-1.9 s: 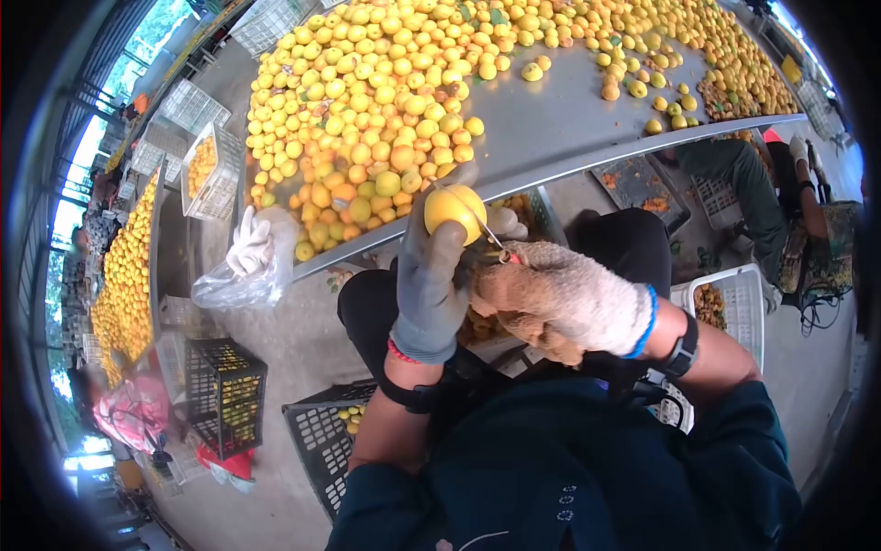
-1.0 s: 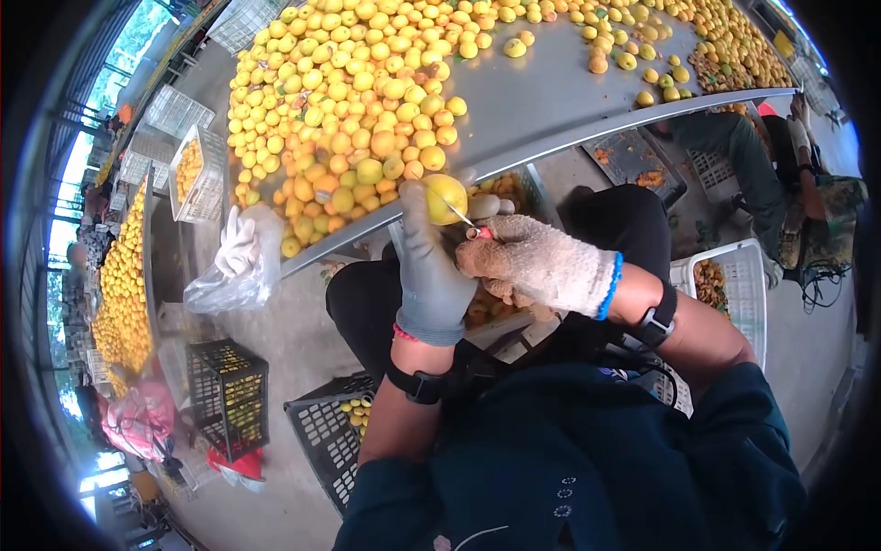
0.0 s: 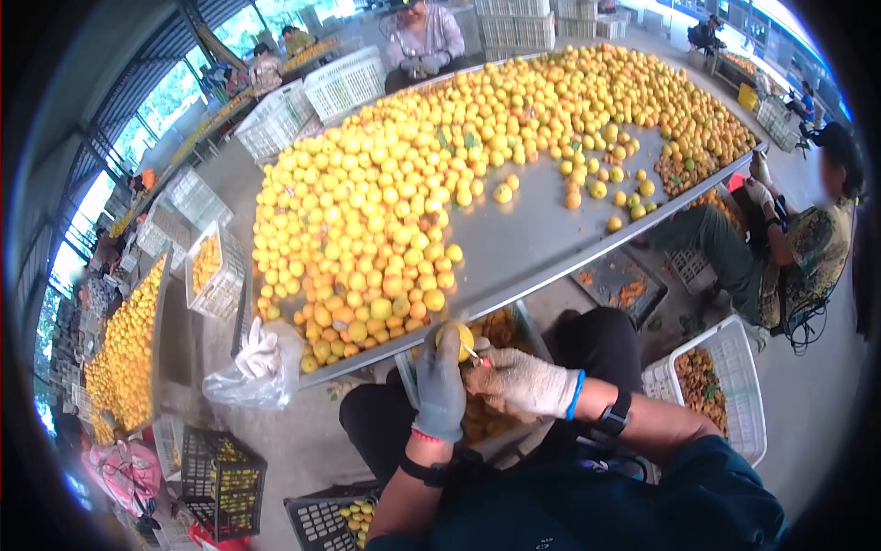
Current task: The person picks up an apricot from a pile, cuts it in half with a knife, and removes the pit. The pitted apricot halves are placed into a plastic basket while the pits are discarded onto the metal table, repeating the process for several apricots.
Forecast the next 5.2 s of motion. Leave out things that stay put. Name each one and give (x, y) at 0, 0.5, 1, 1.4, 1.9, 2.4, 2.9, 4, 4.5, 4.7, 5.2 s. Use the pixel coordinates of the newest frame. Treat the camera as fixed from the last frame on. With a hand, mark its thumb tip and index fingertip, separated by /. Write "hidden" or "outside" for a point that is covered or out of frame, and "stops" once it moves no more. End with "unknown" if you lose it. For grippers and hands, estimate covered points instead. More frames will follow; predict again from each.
curved knife with red handle: (478, 357) (497, 386) (497, 387) (473, 350) (453, 285) (437, 267) (439, 275) (460, 212) (477, 208) (469, 220) (464, 201)
yellow apricot: (456, 342) (475, 362) (468, 355) (446, 321) (430, 268) (420, 259) (427, 265) (458, 290) (464, 283) stops
left hand: (442, 330)/(466, 322) (470, 347)/(479, 332) (433, 335)/(492, 329) (419, 309)/(467, 299) (417, 248)/(440, 253) (428, 252)/(430, 253) (406, 256)/(438, 251) (443, 263)/(448, 267) (460, 269)/(463, 272) (446, 271)/(452, 273) (461, 273)/(458, 276)
right hand: (466, 380)/(473, 394) (486, 409)/(491, 419) (484, 413)/(493, 420) (462, 370)/(464, 382) (442, 296)/(449, 315) (426, 272)/(434, 295) (431, 282)/(434, 300) (439, 220)/(438, 231) (455, 206)/(455, 226) (441, 221)/(444, 234) (441, 208)/(442, 217)

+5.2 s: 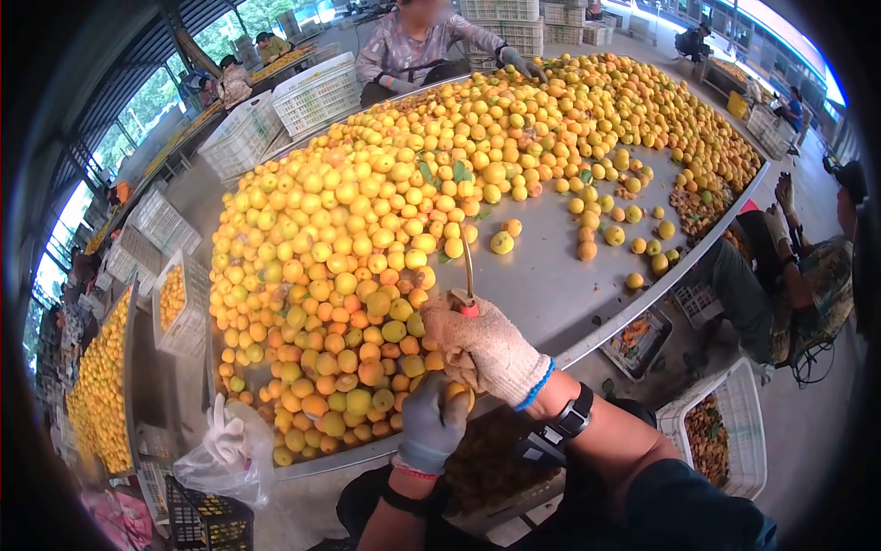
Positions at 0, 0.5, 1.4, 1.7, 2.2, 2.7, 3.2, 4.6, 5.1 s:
curved knife with red handle: (469, 306) (481, 306) (486, 295) (466, 316) (465, 346) (452, 367) (441, 384) hidden hidden
yellow apricot: (458, 397) (457, 400) (463, 412) (462, 414) (453, 407) (470, 401) (434, 387) (442, 396) (449, 401)
left hand: (462, 389)/(456, 383) (473, 395)/(464, 385) (449, 394)/(462, 387) (452, 398)/(448, 381) (433, 371)/(436, 371) (465, 385)/(461, 383) (445, 380)/(425, 360) (435, 395)/(423, 374) (443, 396)/(433, 375)
right hand: (435, 319)/(437, 328) (440, 303)/(440, 321) (464, 294)/(449, 319) (436, 336)/(420, 343) (427, 349)/(434, 361) (459, 317)/(458, 339) (470, 296)/(469, 341) (451, 313)/(439, 330) (438, 318)/(432, 330)

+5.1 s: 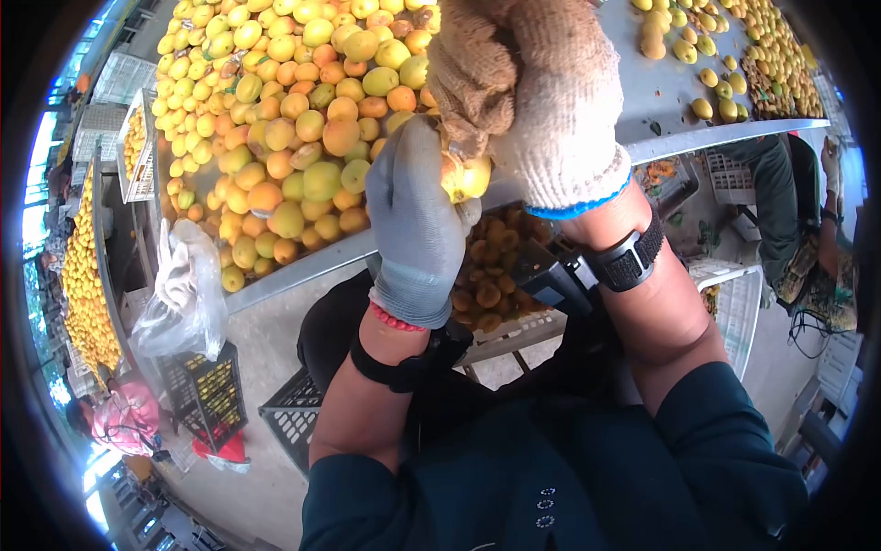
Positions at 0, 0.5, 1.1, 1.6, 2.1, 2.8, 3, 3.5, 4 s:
curved knife with red handle: hidden (427, 134) (446, 158) (431, 131) (495, 26) (468, 84) (480, 87) (508, 77) (497, 84)
yellow apricot: (464, 174) (443, 169) (464, 194) (458, 165) (428, 108) (450, 114) (461, 98) (430, 105) (443, 95)
left hand: (453, 163)/(441, 122) (405, 126)/(453, 132) (468, 161)/(456, 142) (464, 153)/(453, 118) (381, 82)/(427, 71) (435, 128)/(445, 62) (458, 136)/(457, 67) (413, 96)/(430, 68) (425, 101)/(426, 56)
right hand: outside/(462, 3) outside/(508, 6) outside outside/(503, 5) (432, 35)/(451, 76) (451, 128)/(442, 121) (464, 128)/(446, 119) (480, 104)/(468, 92) (457, 109)/(467, 110)

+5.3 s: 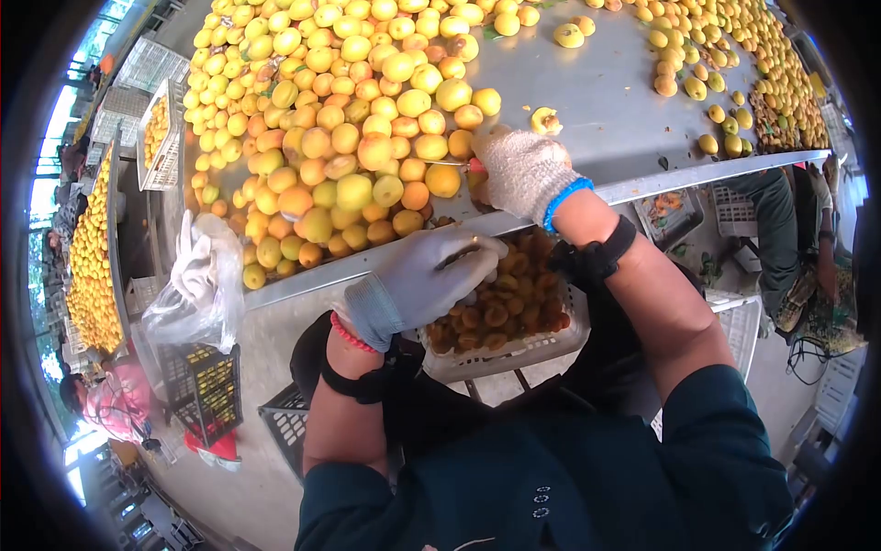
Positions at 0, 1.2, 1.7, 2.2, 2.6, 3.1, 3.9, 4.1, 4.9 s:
curved knife with red handle: (474, 165) (453, 153) (550, 102) (517, 202) (520, 203) (517, 204) (503, 197) (504, 205) (506, 165)
yellow-orange apricot: hidden (365, 183) (435, 165) (432, 152) (434, 149) (440, 146) (440, 140) (444, 144) (452, 133)
left hand: (487, 259)/(498, 254) (328, 180)/(356, 159) (404, 168)/(440, 126) (405, 150)/(439, 108) (397, 145)/(445, 104) (398, 141)/(450, 103) (413, 127)/(461, 103) (410, 125)/(458, 101) (445, 121)/(460, 98)
right hand: (485, 185)/(488, 166) (461, 184)/(462, 163) (531, 136)/(510, 131) (485, 227)/(499, 220) (487, 232)/(494, 215) (486, 225)/(494, 203) (478, 225)/(483, 243) (473, 235)/(480, 267) (496, 191)/(501, 243)

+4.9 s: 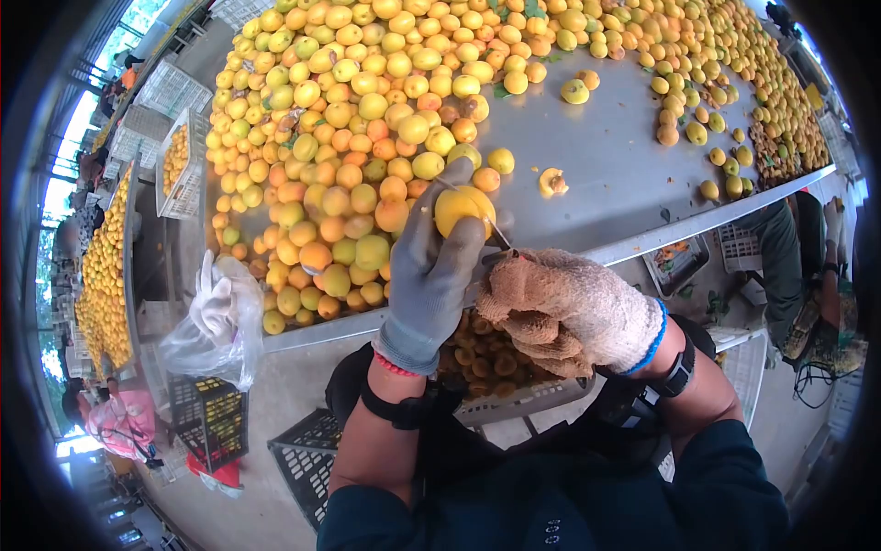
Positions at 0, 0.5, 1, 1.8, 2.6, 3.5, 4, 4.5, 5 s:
curved knife with red handle: (511, 251) (508, 267) (493, 261) (479, 269) (553, 201) (522, 255) (623, 136) (584, 130) (544, 109)
yellow-orange apricot: (464, 214) (465, 223) (454, 219) (449, 226) (475, 233) (436, 251) (507, 276) (492, 267) (483, 250)
left hand: (458, 207)/(472, 176) (453, 203)/(491, 183) (431, 201)/(469, 188) (401, 206)/(482, 199) (468, 223)/(474, 189) (437, 236)/(449, 213) (509, 249)/(521, 235) (492, 268)/(483, 206) (483, 244)/(464, 187)
right hand: (502, 277)/(505, 319) (491, 290)/(495, 322) (468, 278)/(476, 306) (456, 286)/(464, 314) (512, 229)/(521, 225) (514, 280)/(505, 281) (575, 121)/(582, 154) (540, 107)/(542, 163) (488, 124)/(474, 146)

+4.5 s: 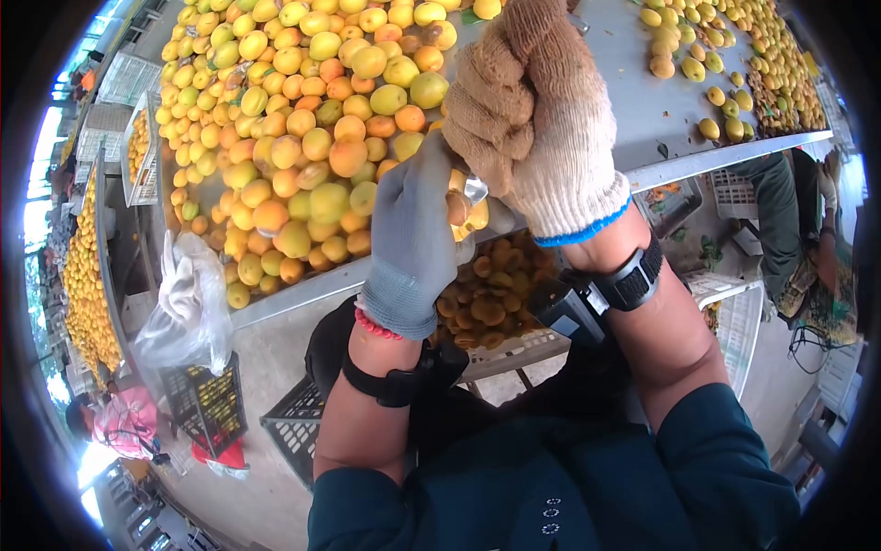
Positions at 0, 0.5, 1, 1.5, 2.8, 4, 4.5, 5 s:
curved knife with red handle: (577, 23) (519, 3) (499, 22) (515, 17) (550, 213) (679, 92) (648, 79) (586, 75)
yellow-orange apricot: (465, 207) (453, 187) (447, 179) (441, 171) (428, 162) hidden hidden hidden
left hand: (467, 209)/(449, 134) (454, 181)/(423, 112) (424, 147)/(407, 124) (444, 157)/(407, 106) (423, 146)/(436, 117) (501, 283)/(490, 277) (480, 139)/(477, 107) (477, 127)/(465, 105)
right hand: outside/(521, 64) (443, 23)/(427, 55) (425, 8)/(421, 70) outside/(470, 46) (494, 108)/(489, 144) (645, 82)/(633, 107) (614, 79)/(601, 86) (563, 77)/(550, 88)

